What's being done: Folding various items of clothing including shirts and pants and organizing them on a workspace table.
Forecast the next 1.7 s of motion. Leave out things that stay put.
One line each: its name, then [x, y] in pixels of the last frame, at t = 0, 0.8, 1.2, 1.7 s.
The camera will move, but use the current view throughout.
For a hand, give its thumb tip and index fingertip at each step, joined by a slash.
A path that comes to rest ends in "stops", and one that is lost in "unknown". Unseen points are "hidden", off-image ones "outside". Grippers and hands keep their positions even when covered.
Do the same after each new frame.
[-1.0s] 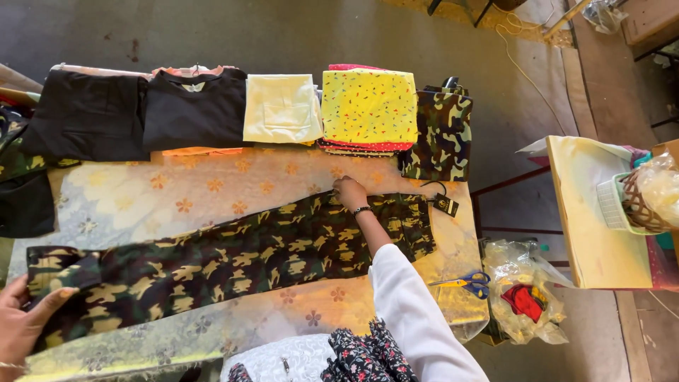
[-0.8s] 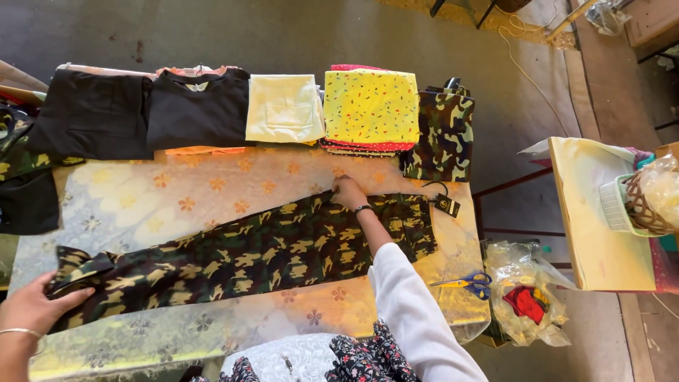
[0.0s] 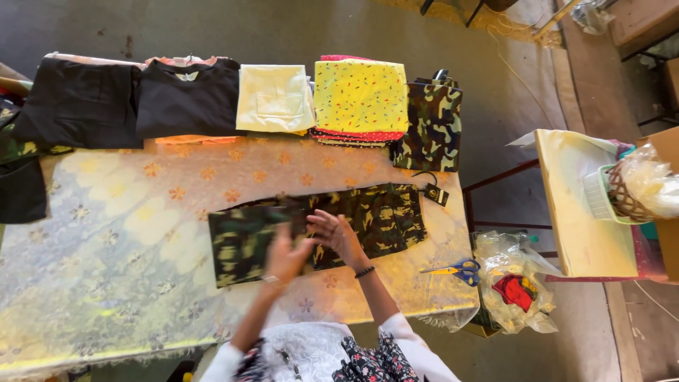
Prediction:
long camouflage pants: [313, 231] [325, 228] [296, 237] [294, 237]
left hand: [310, 239]/[288, 220] [323, 264]/[307, 229] [163, 255]/[144, 247] [163, 269]/[157, 238]
right hand: [337, 212]/[317, 211] [335, 235]/[326, 229] [401, 206]/[387, 181] [410, 213]/[401, 201]

